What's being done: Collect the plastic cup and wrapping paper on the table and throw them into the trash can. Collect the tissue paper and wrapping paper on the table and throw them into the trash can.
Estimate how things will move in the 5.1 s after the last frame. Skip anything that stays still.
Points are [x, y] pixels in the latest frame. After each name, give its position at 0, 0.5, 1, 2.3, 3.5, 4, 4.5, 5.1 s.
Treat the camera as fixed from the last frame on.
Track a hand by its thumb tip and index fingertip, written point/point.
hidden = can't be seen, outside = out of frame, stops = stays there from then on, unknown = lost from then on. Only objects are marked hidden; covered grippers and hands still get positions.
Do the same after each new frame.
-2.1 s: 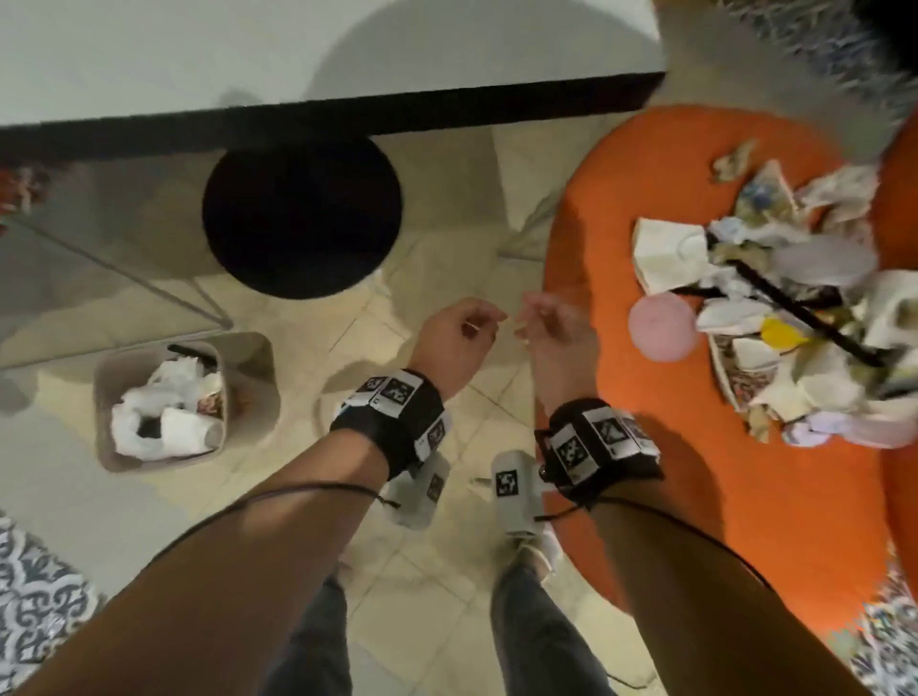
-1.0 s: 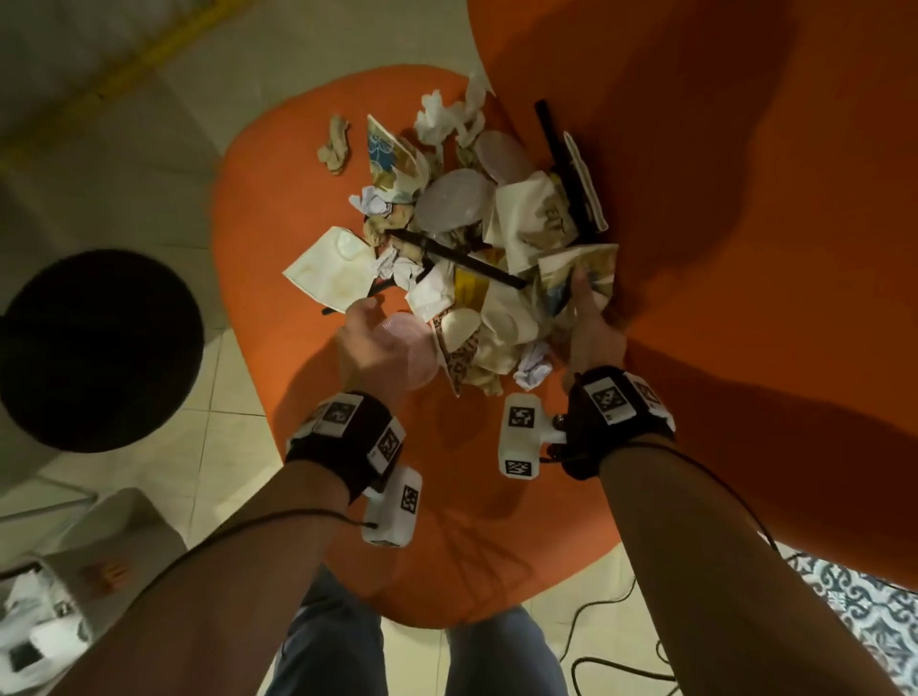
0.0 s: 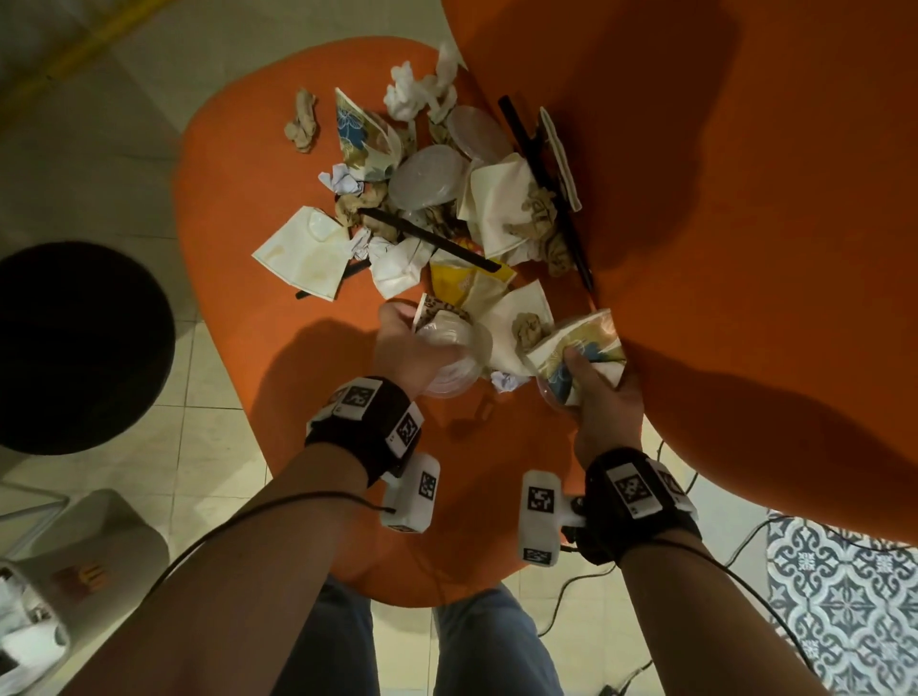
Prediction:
pinkish plastic cup with patterned wrapper: [449, 350] [449, 367] [373, 386] outside outside hidden hidden hidden
flattened blue floral paper cup: [579, 356] [554, 358] [554, 384] outside outside hidden hidden hidden
flattened white paper cup: [304, 251] [304, 251] [304, 251] [304, 251] [304, 251] [304, 251] [314, 247] [353, 280]
black straw with red wrapper and tissue: [548, 161] [548, 161] [548, 161] [548, 161] [548, 161] [548, 161] [539, 162] [544, 228]
left hand: [465, 347]/[420, 317] [469, 356]/[446, 331] [398, 369]/[375, 345] outside outside/[15, 509] [309, 340]/[318, 334] [323, 265]/[265, 233] [347, 270]/[344, 275]
right hand: [563, 352]/[585, 345] [538, 355]/[555, 349] [537, 381]/[548, 357] outside [49, 497]/[14, 476] [476, 293]/[471, 253] [518, 196]/[565, 165] [526, 257]/[538, 246]

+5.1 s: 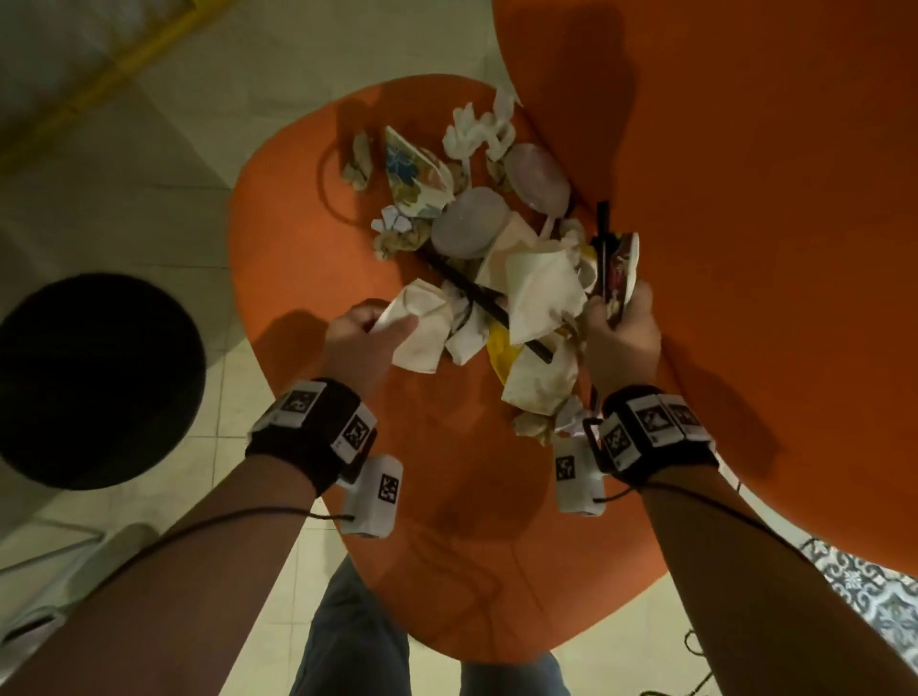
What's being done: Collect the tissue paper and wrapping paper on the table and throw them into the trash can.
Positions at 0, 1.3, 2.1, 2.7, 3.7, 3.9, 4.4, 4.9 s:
flattened white paper cup: [416, 324] [467, 376] [500, 334] [513, 333] [528, 342] [512, 373] [522, 319] [519, 329]
black straw with red wrapper and tissue: [614, 270] [578, 370] [565, 363] [607, 380] [629, 340] [626, 342] [630, 341] [640, 342]
left hand: [413, 317]/[409, 321] [475, 365]/[458, 352] [500, 326]/[434, 299] [518, 321]/[463, 304] [540, 335]/[490, 302] [520, 359]/[479, 350] [525, 312]/[494, 304] [525, 328]/[512, 312]
right hand: [596, 299]/[606, 286] [567, 415]/[598, 363] [546, 404]/[568, 371] [585, 416]/[590, 405] [587, 370]/[606, 356] [591, 385]/[606, 371] [593, 383]/[607, 368] [597, 378]/[612, 363]

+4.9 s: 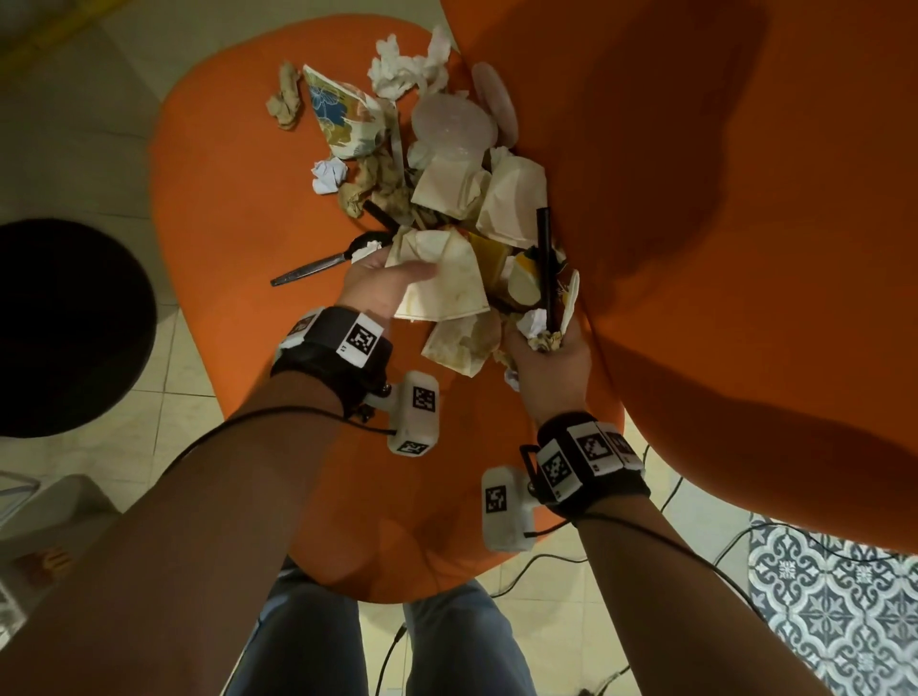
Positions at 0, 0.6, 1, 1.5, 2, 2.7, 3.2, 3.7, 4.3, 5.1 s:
flattened white paper cup: [439, 276] [329, 335] outside outside outside outside outside outside stops
black straw with red wrapper and tissue: [549, 290] [476, 284] [98, 419] outside outside outside outside outside stops
left hand: [439, 271]/[431, 256] [318, 333]/[300, 304] outside outside outside outside outside outside outside outside
right hand: [505, 323]/[525, 313] [424, 335]/[439, 311] [50, 503]/[74, 482] outside outside outside outside outside outside outside

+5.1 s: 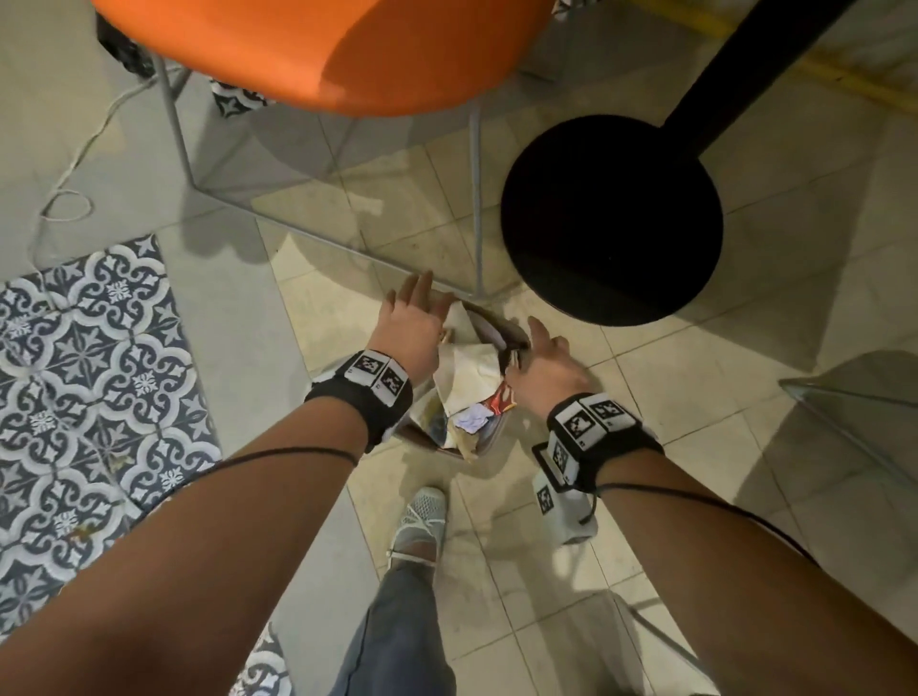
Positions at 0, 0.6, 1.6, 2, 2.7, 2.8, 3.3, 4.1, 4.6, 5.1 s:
left hand: [437, 336]/[450, 290] outside outside outside outside outside outside outside outside outside
right hand: [514, 362]/[534, 317] outside outside outside outside outside outside outside outside outside

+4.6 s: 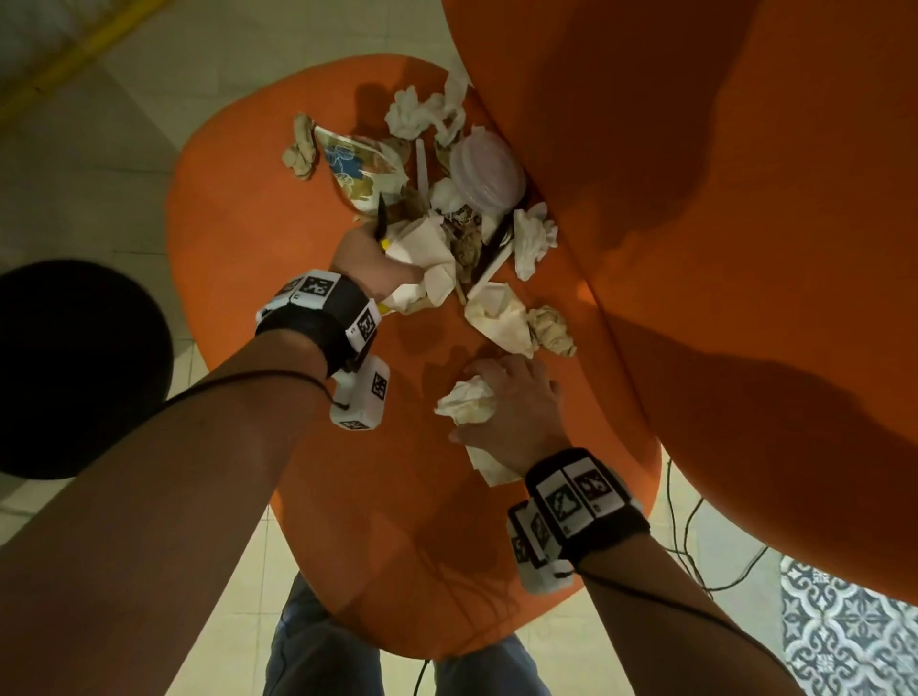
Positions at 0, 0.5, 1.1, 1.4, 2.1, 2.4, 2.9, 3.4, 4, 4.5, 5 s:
black spoon with white and yellow wrappers: [415, 260] [380, 329] [332, 392] [213, 478] outside outside outside outside outside outside outside
crumpled stained white wrapping paper: [476, 416] [477, 415] [462, 376] [315, 446] outside outside outside outside outside outside outside
left hand: [434, 266]/[381, 220] [398, 330]/[350, 305] [356, 381]/[330, 393] [245, 465]/[219, 440] outside outside outside outside outside outside outside
right hand: [448, 433]/[467, 370] [464, 430]/[472, 375] [437, 363]/[469, 318] [296, 431]/[333, 382] outside outside outside outside outside [18, 695]/outside outside

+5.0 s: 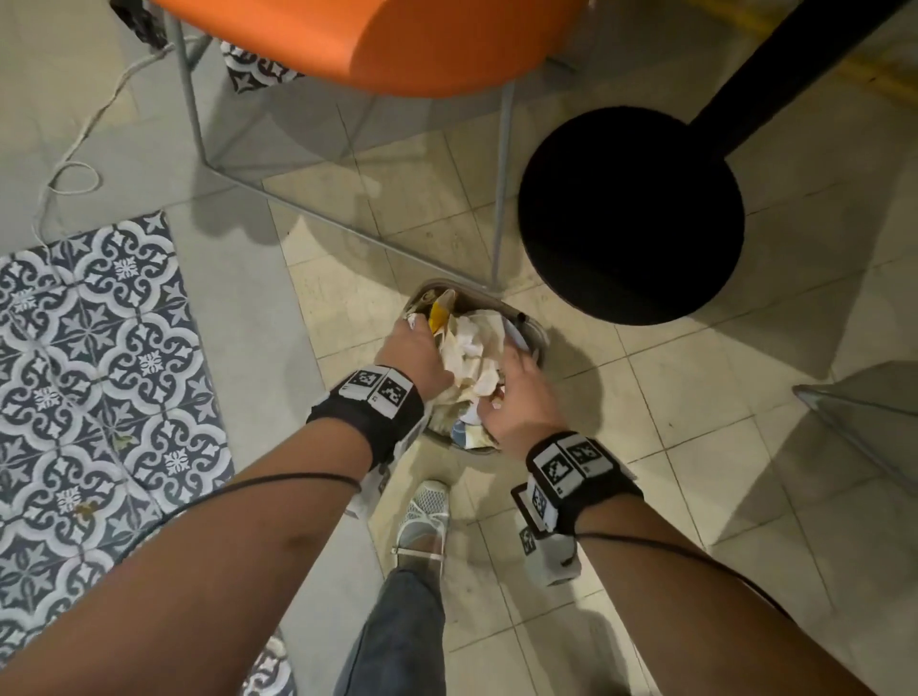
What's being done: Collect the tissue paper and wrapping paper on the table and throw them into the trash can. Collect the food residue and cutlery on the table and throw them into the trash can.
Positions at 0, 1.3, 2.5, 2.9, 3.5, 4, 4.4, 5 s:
left hand: [449, 375]/[420, 323] outside outside outside outside outside outside outside
right hand: [480, 398]/[504, 337] outside outside outside outside outside outside outside

